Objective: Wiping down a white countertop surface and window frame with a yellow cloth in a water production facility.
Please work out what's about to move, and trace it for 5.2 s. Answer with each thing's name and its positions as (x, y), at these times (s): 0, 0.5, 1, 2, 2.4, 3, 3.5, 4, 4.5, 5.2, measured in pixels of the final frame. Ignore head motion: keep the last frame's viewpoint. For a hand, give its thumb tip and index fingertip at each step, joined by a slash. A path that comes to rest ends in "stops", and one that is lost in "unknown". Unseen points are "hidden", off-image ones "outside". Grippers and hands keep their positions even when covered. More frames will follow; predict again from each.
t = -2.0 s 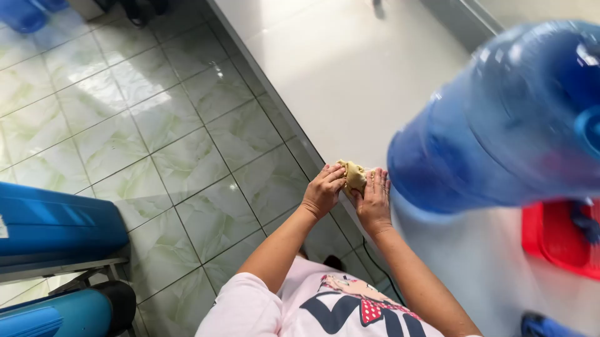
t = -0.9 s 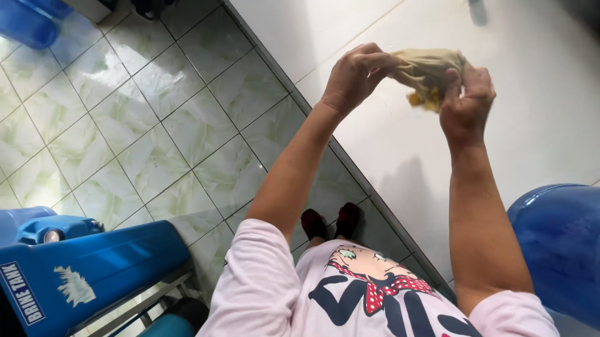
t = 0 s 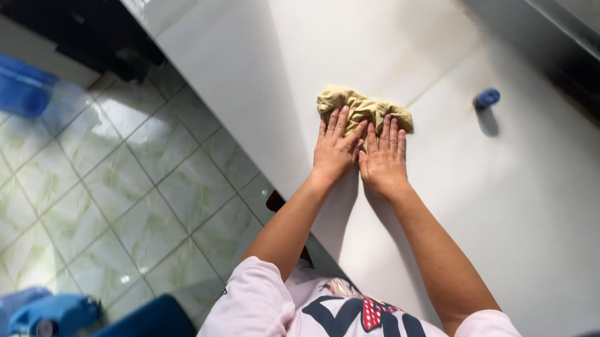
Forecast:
yellow wiping cloth: (364, 110) (439, 7) (319, 109) outside (448, 86) (437, 168) (474, 10) outside (276, 123) (356, 24)
left hand: (362, 142)/(365, 121) (428, 19)/(439, 2) (307, 146)/(317, 127) outside (414, 116)/(439, 99) (401, 193)/(422, 174) (435, 46)/(455, 17) outside (264, 134)/(274, 132) (348, 41)/(357, 35)
right hand: (360, 153)/(373, 123) (442, 23)/(442, 5) (306, 149)/(320, 116) outside (463, 110)/(469, 87) (420, 175)/(452, 163) (456, 24)/(493, 1) outside (276, 144)/(281, 121) (360, 44)/(361, 18)

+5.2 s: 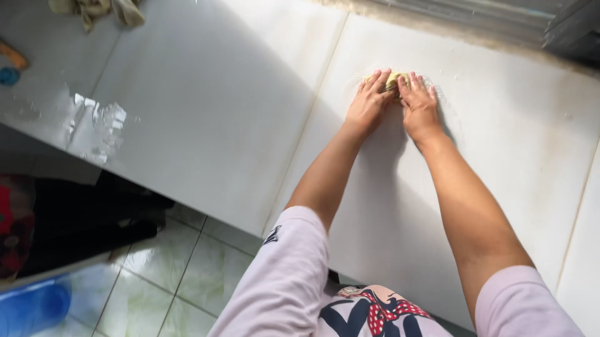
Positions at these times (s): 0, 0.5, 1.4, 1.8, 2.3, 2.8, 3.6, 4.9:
yellow wiping cloth: (395, 82) (424, 182) (427, 178) (471, 282) (456, 180) outside (486, 197) (477, 132)
left hand: (391, 101)/(397, 92) (415, 205)/(428, 193) (417, 189)/(427, 186) (457, 300)/(468, 292) (449, 192)/(456, 189) outside (485, 236)/(494, 215) (482, 169)/(493, 153)
right hand: (405, 101)/(401, 77) (441, 198)/(430, 182) (443, 197)/(432, 182) (504, 306)/(485, 288) (476, 198)/(460, 186) outside (494, 210)/(491, 191) (490, 138)/(486, 116)

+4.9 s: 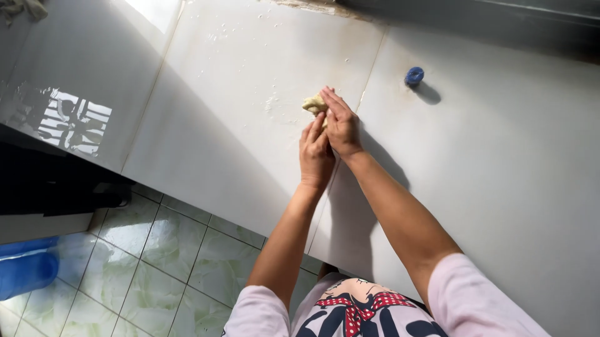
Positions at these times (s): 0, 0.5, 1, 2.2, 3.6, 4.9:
yellow wiping cloth: (316, 107) (580, 127) (361, 108) (287, 121) (277, 21) outside
left hand: (327, 139)/(333, 124) (551, 163)/(562, 149) (360, 139)/(368, 128) (280, 142)/(289, 129) (267, 38)/(275, 23) outside
right hand: (331, 110)/(321, 91) (582, 139)/outside (374, 112)/(370, 92) (285, 139)/(294, 118) (281, 36)/(274, 4) outside

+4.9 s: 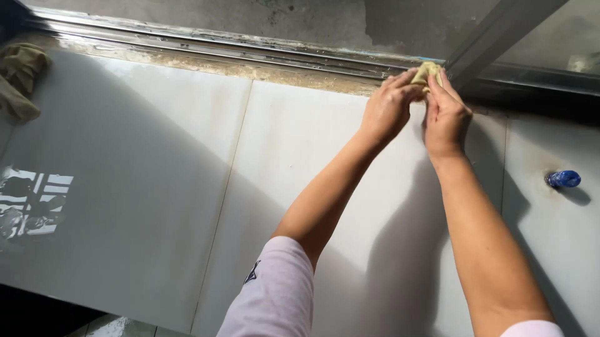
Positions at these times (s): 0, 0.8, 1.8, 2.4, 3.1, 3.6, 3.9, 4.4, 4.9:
yellow wiping cloth: (427, 77) (439, 230) (384, 268) (283, 326) (288, 75) (201, 240) (194, 293) (222, 137) (231, 57)
left hand: (411, 91)/(424, 90) (426, 269)/(432, 252) (356, 241)/(370, 220) outside (284, 85)/(284, 65) (194, 262)/(197, 243) (189, 328)/(178, 303) (212, 160)/(208, 139) (241, 79)/(243, 72)
right hand: (429, 87)/(429, 67) (441, 264)/(453, 238) (398, 258)/(405, 250) outside (286, 82)/(282, 65) (214, 265)/(190, 248) (194, 327)/(171, 313) (218, 158)/(202, 142) (252, 77)/(236, 67)

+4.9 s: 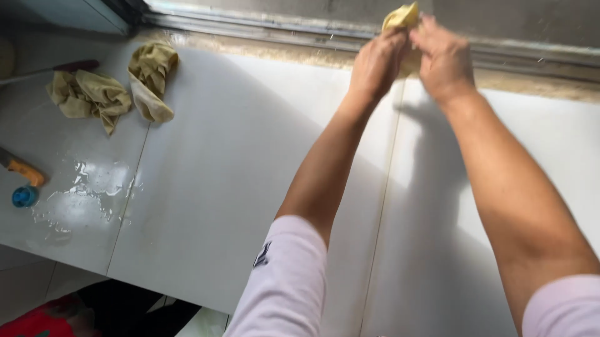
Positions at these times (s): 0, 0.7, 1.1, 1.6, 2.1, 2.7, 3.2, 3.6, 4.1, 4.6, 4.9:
yellow wiping cloth: (403, 23) (357, 283) (371, 137) (417, 91) (477, 33) (435, 292) (454, 150) (554, 10) (528, 50) (384, 14) (523, 18)
left hand: (405, 51)/(408, 43) (354, 306)/(354, 281) (364, 156)/(370, 133) (433, 34)/(434, 24) (464, 50)/(469, 13) (428, 332)/(439, 318) (448, 179)/(459, 162) (535, 24)/(544, 12) (501, 72)/(505, 65) (383, 35)/(382, 26) (506, 19)/(515, 2)
right hand: (428, 49)/(412, 36) (375, 309)/(355, 299) (385, 161)/(373, 152) (451, 37)/(443, 30) (496, 52)/(479, 39) (455, 329)/(434, 319) (477, 181)/(456, 171) (561, 25)/(546, 21) (512, 73)/(507, 61) (397, 33)/(388, 28) (553, 30)/(526, 15)

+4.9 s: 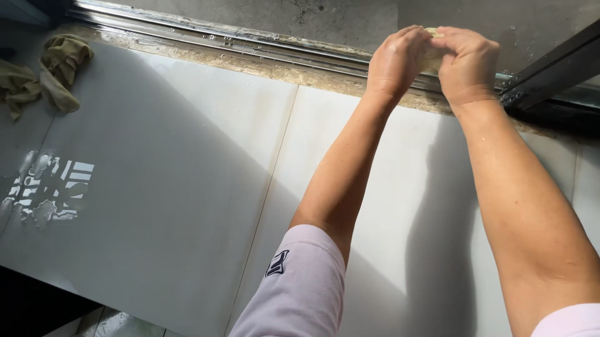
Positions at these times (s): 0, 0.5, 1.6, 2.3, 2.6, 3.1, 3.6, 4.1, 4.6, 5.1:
yellow wiping cloth: (432, 47) outside (490, 172) (495, 275) (524, 177) (515, 211) outside outside outside outside
left hand: (420, 47)/(425, 33) outside/(467, 325) (486, 198)/(487, 180) (478, 297)/(487, 280) (503, 192)/(517, 175) (489, 232)/(507, 214) outside outside outside outside
right hand: (456, 58)/(432, 44) outside/(499, 329) (508, 190)/(492, 178) (500, 313)/(489, 290) (529, 212)/(514, 188) (537, 243)/(518, 232) outside outside outside outside

